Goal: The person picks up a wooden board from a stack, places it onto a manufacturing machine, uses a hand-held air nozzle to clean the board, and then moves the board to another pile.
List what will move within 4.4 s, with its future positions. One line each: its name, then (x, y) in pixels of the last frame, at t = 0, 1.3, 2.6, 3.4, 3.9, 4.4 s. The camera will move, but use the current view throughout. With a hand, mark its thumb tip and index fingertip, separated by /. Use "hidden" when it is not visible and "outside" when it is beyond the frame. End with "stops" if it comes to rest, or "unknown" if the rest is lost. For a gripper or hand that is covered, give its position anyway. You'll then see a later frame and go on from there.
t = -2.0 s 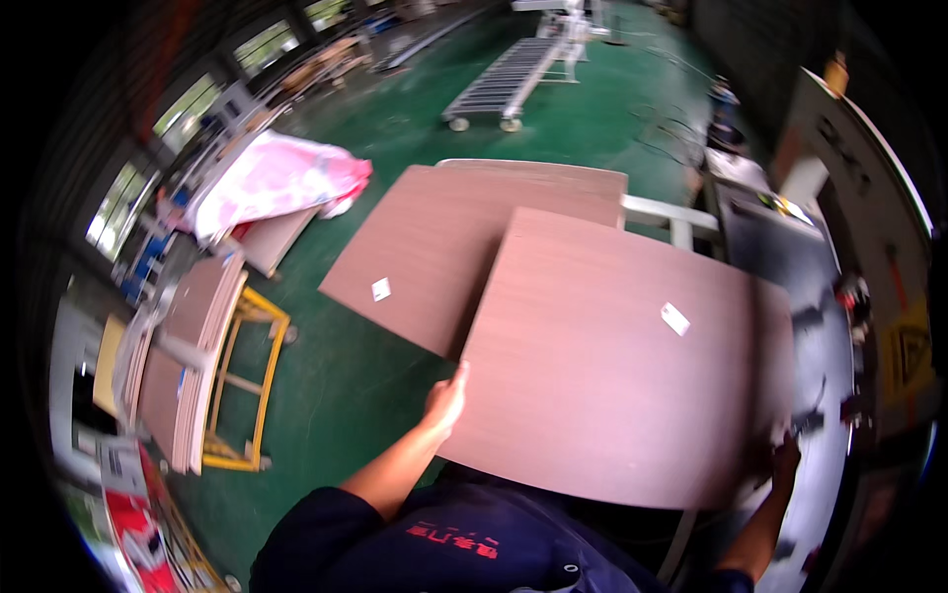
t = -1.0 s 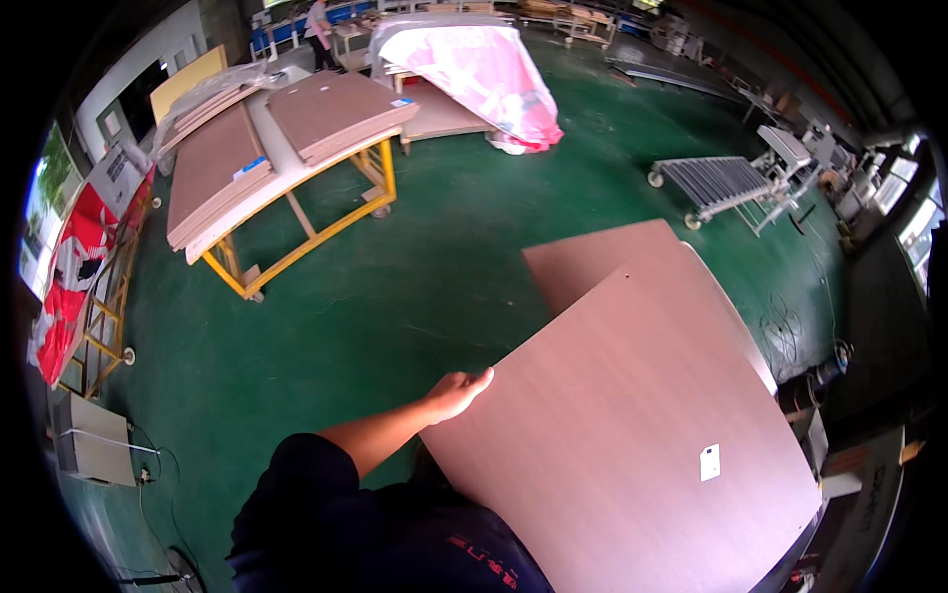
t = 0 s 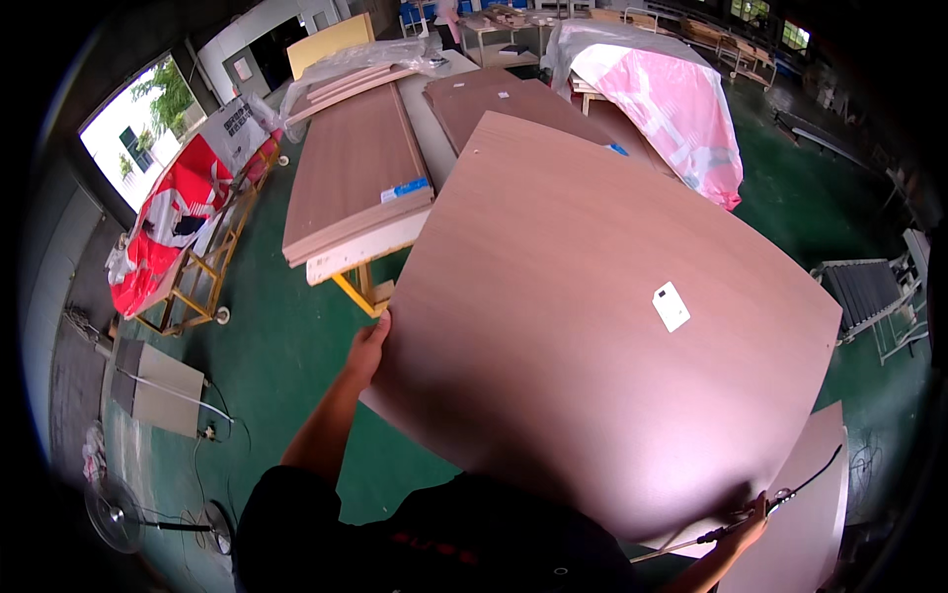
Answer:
brown wooden board with white tag: (592, 319) (546, 200) (541, 186) (544, 186) (536, 182) (536, 167)
hand-held air nozzle with hose: (758, 511) (691, 316) (662, 280) (668, 309) (658, 292) (606, 243)
left hand: (382, 312)/(384, 322) (449, 147)/(442, 169) (455, 141)/(444, 162) (453, 142)/(439, 148) (458, 175)/(445, 163) (461, 151)/(451, 140)
right hand: (765, 493)/(752, 509) (689, 307)/(678, 320) (655, 276)/(646, 285) (658, 309)/(645, 318) (644, 292)/(632, 301) (591, 249)/(587, 255)

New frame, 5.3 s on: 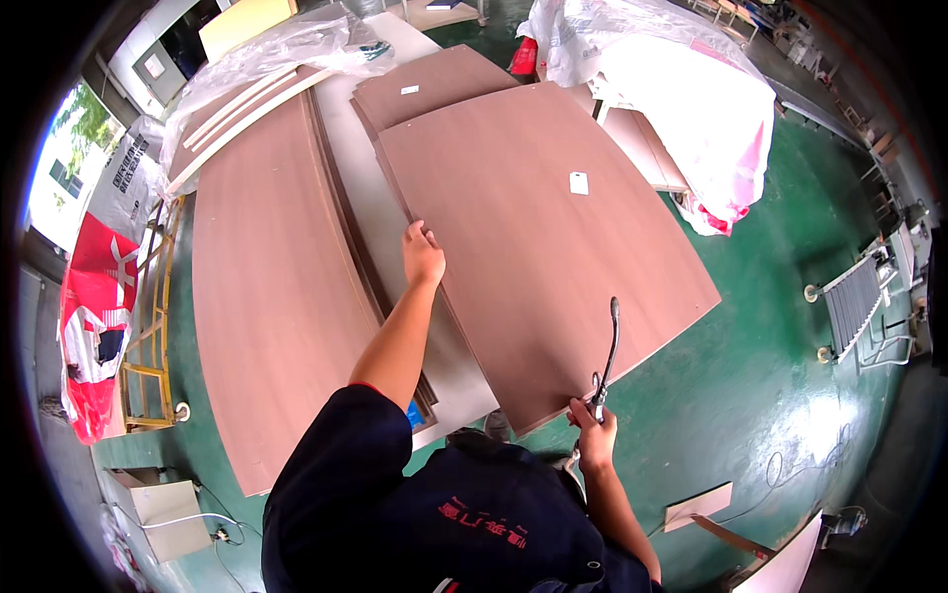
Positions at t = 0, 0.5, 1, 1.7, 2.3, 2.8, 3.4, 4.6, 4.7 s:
brown wooden board with white tag: (541, 237) (537, 239) (562, 257) (625, 334) stops
brown wooden board with white tag and blue label: (789, 563) (789, 563) (789, 563) (789, 563) (789, 563) outside stops
hand-held air nozzle with hose: (598, 394) (587, 403) (562, 416) outside outside outside outside hidden hidden
left hand: (428, 232)/(419, 223) (417, 253)/(416, 228) (435, 267)/(428, 246) outside/(591, 578) (728, 555)/(720, 542) (747, 549)/(734, 535) (739, 542)/(719, 529) (761, 572)/(764, 552) (771, 585)/(777, 566)
right hand: (574, 403)/(575, 409) (564, 409)/(566, 413) (544, 425)/(544, 429) outside outside outside outside outside unknown

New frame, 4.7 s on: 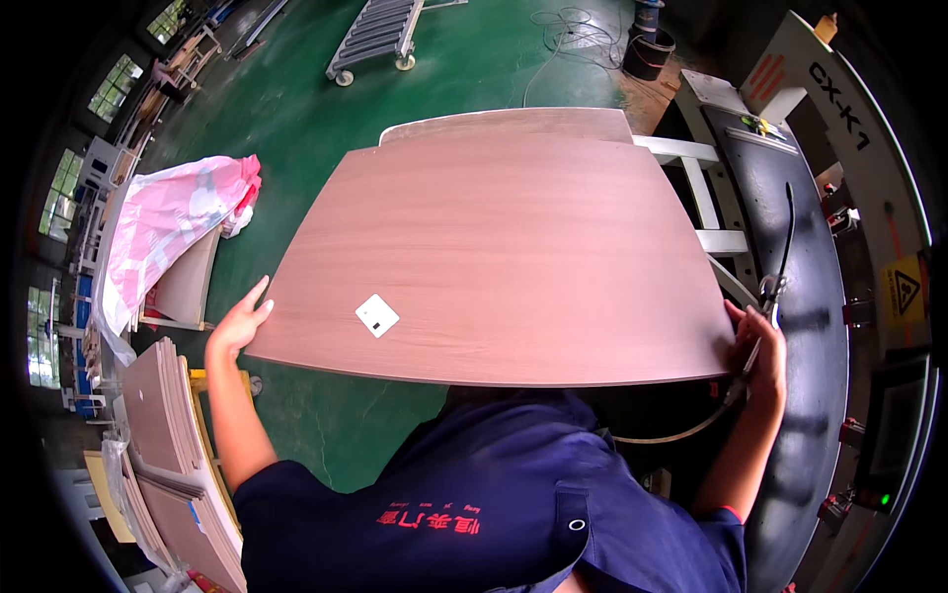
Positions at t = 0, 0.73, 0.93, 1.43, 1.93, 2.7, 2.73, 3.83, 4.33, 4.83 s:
brown wooden board with white tag and blue label: (496, 255) (535, 231) (554, 150) (585, 109) (508, 88) (515, 71) (516, 76) (569, 178) (568, 205) (565, 215)
hand-held air nozzle with hose: (772, 296) (898, 240) (912, 203) (901, 165) (870, 220) (834, 163) (832, 164) (742, 174) (710, 183) (703, 195)
left hand: (272, 302)/(269, 284) (186, 273)/(206, 241) (184, 211)/(194, 205) (186, 147)/(210, 118) (211, 97)/(234, 74) (238, 48)/(269, 31) (244, 54)/(274, 38) (383, 176)/(372, 191) (399, 200)/(385, 215) (410, 213)/(388, 214)
right hand: (752, 309)/(748, 337) (891, 230)/(880, 257) (894, 188)/(886, 209) (881, 144)/(866, 161) (873, 198)/(860, 184) (827, 156)/(817, 145) (825, 157)/(816, 147) (728, 170)/(730, 180) (699, 186)/(703, 194) (690, 199)/(695, 206)

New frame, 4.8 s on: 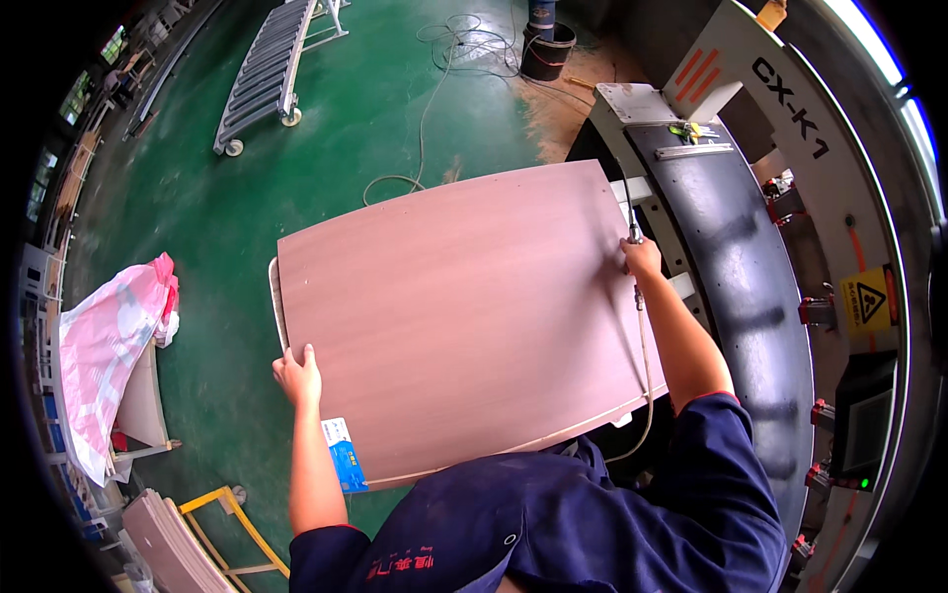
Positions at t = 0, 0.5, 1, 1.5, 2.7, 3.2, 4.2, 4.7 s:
brown wooden board with white tag and blue label: (471, 319) (490, 321) (513, 314) (534, 320) (660, 315) (676, 312) (712, 312) (707, 306)
hand-held air nozzle with hose: (635, 234) (639, 355) (594, 461) (560, 467) (691, 484) (680, 471) (675, 449) (680, 446)
left hand: (308, 347)/(289, 349) (346, 335)/(315, 331) (367, 317)/(330, 310) (403, 317)/(366, 298) (523, 333)/(486, 301) (553, 348)/(519, 320) (620, 358)/(589, 332) (621, 361)/(589, 332)
right hand: (620, 242)/(626, 248) (628, 360)/(635, 358) (575, 455)/(576, 456) (543, 458)/(540, 465) (679, 478)/(663, 498) (672, 467)/(655, 483) (664, 450)/(655, 458) (669, 446)/(660, 454)

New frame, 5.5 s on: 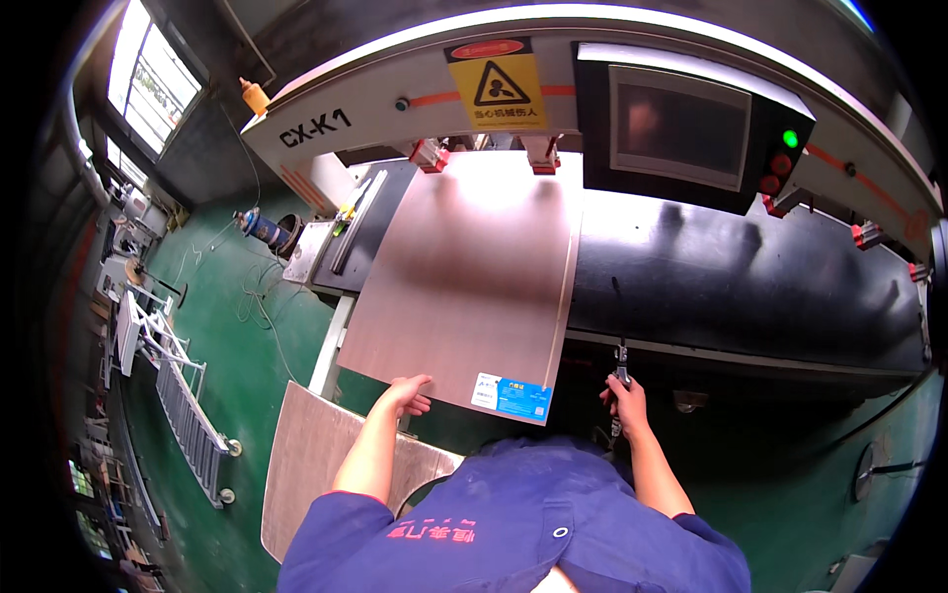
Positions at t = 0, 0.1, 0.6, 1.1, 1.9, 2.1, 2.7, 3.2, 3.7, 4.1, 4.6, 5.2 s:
hand-held air nozzle with hose: (622, 368) (630, 369) (650, 399) (657, 404) (631, 392) (630, 393) (634, 411) (616, 419) (621, 411) (621, 414) stops
left hand: (428, 376)/(425, 386) (426, 374)/(424, 384) (422, 241)/(392, 227) (421, 136)/(395, 108) (481, 253)/(464, 226) (505, 312)/(477, 284) (504, 334)/(472, 293) stops
right hand: (611, 376)/(608, 383) (620, 380)/(616, 388) (640, 400)/(635, 407) (644, 406)/(639, 413) (621, 398)/(621, 408) (619, 399)/(623, 412) (622, 419)/(627, 436) (609, 429)/(614, 445) (613, 420)/(618, 437) (613, 422)/(618, 440) (610, 424)/(615, 443) (606, 426)/(611, 445)

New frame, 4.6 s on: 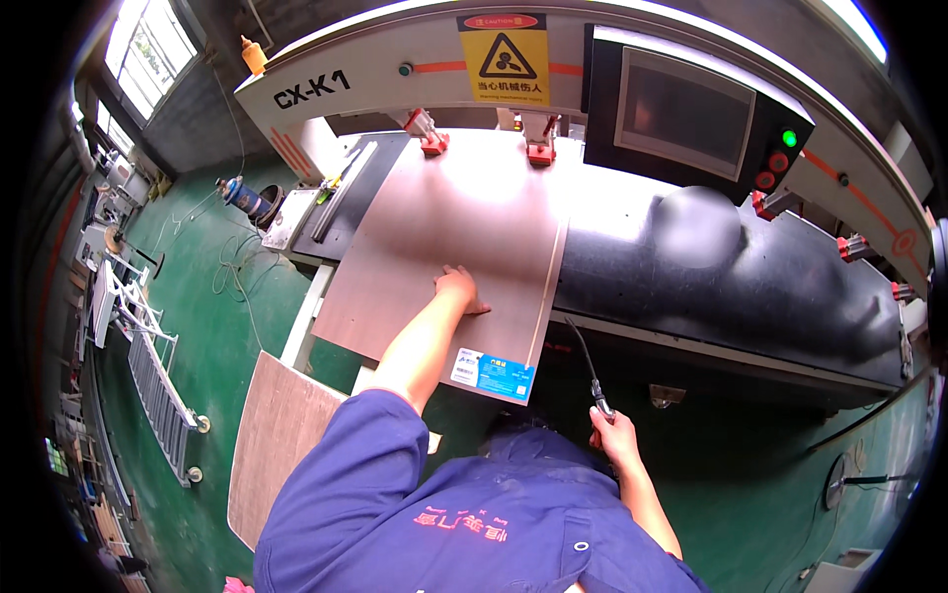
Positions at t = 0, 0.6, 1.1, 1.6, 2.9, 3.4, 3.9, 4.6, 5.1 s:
hand-held air nozzle with hose: (601, 400) (598, 403) (597, 404) hidden (603, 407) (602, 404) (593, 403) (602, 396) (580, 403)

